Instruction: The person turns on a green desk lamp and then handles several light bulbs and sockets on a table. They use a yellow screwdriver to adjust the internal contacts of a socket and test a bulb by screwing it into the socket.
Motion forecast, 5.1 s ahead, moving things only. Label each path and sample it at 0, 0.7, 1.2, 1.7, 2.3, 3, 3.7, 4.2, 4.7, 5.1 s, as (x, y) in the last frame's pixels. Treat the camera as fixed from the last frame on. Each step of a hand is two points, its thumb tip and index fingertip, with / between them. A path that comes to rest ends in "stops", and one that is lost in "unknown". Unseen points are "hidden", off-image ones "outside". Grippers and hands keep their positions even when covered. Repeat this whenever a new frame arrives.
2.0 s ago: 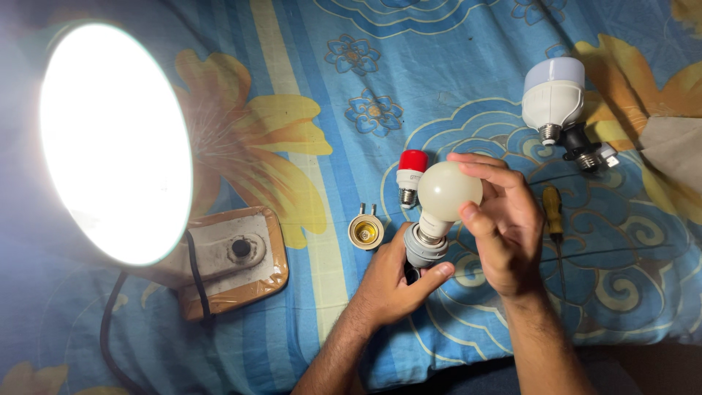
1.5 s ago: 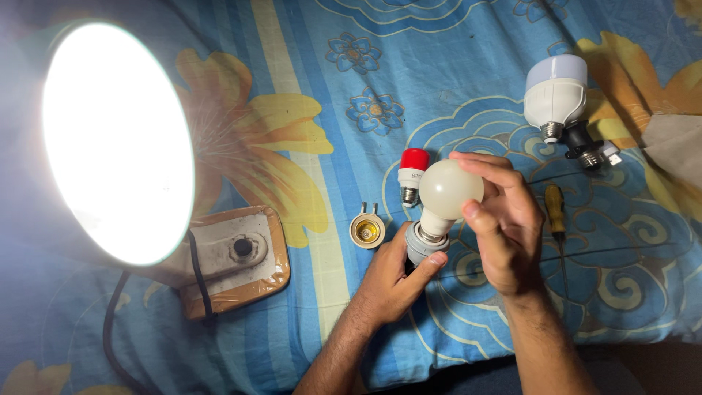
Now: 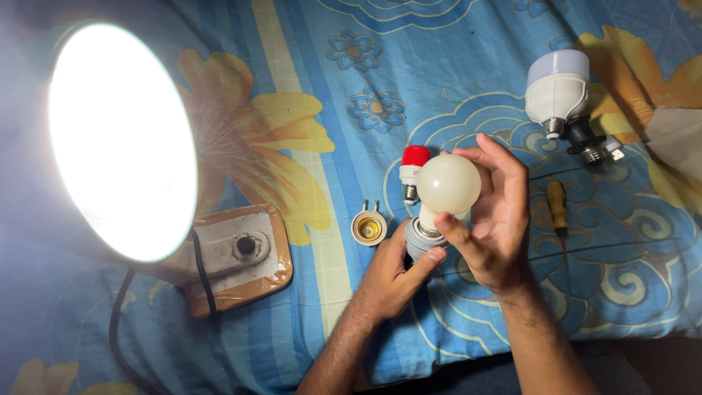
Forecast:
right hand: (445, 213)/(482, 136) (474, 199)/(473, 141) (451, 207)/(464, 151) (464, 203)/(462, 143) (455, 206)/(452, 152) (450, 206)/(450, 151) (433, 222)/(450, 151) (427, 221)/(449, 152) (431, 221)/(451, 146) (425, 225)/(450, 149)

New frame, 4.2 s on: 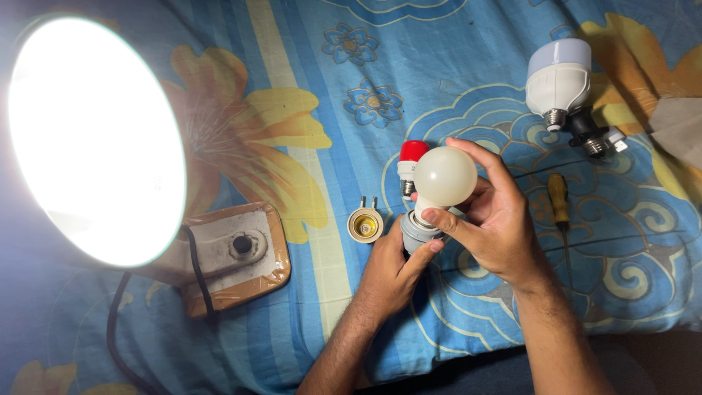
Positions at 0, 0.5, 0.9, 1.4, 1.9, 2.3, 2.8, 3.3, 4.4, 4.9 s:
white round light bulb: (442, 183) (440, 181) (439, 180) (437, 180) (452, 185) (529, 155) (485, 160) (436, 164) stops
grey bulb socket with wires: (419, 234) (418, 234) (416, 232) (418, 232) (430, 238) (495, 223) (469, 226) (446, 234) hidden hidden
small red and white bulb: (410, 163) (410, 163) (410, 163) (410, 163) (410, 163) (410, 163) (409, 156) (404, 221) (414, 235) (414, 234)
left hand: (439, 242)/(429, 221) (443, 247)/(434, 215) (442, 242)/(432, 213) (441, 242)/(431, 218) (451, 252)/(436, 213) (443, 202)/(426, 157) (427, 171)/(395, 141) (416, 250)/(388, 206) (421, 264)/(402, 216) (423, 265)/(404, 217)
right hand: (426, 212)/(448, 142) (429, 213)/(450, 136) (423, 217)/(449, 140) (423, 214)/(446, 137) (428, 217)/(453, 136) (494, 184)/(542, 104) (453, 176)/(489, 124) (434, 193)/(438, 162) (430, 253)/(413, 210) (430, 246)/(413, 215)

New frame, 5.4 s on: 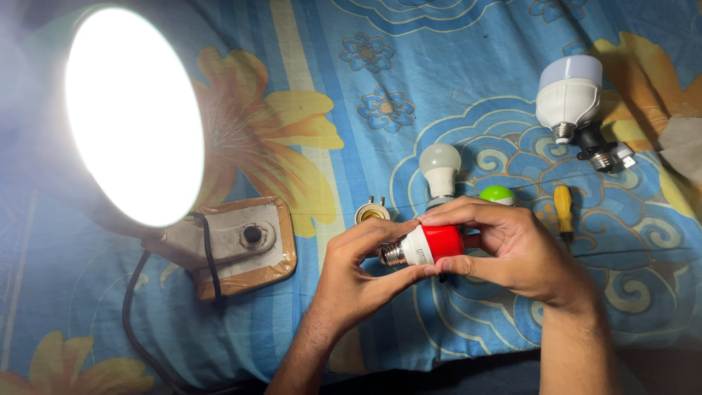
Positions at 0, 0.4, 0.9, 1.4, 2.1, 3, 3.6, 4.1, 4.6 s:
small red and white bulb: (427, 244) (425, 240) (429, 232) (420, 189) (413, 201) stops
beige plug-in socket with brass interior: (372, 214) (372, 214) (372, 214) (372, 214) (386, 228) (390, 233) (377, 235) stops
left hand: (429, 271)/(416, 224) (430, 271)/(414, 223) (428, 272)/(399, 204) (395, 234)/(359, 192) (388, 241)/(372, 211) (391, 249)/(380, 216) (398, 237)/(363, 196) (378, 233)/(358, 201) (375, 233)/(360, 207)
right hand: (443, 267)/(428, 225) (437, 245)/(419, 219) (438, 255)/(426, 212) (417, 212)/(427, 179) (417, 223)/(419, 190) (542, 215)/(562, 179) (486, 190)/(499, 157) (441, 206)/(443, 181) (435, 211)/(436, 188)

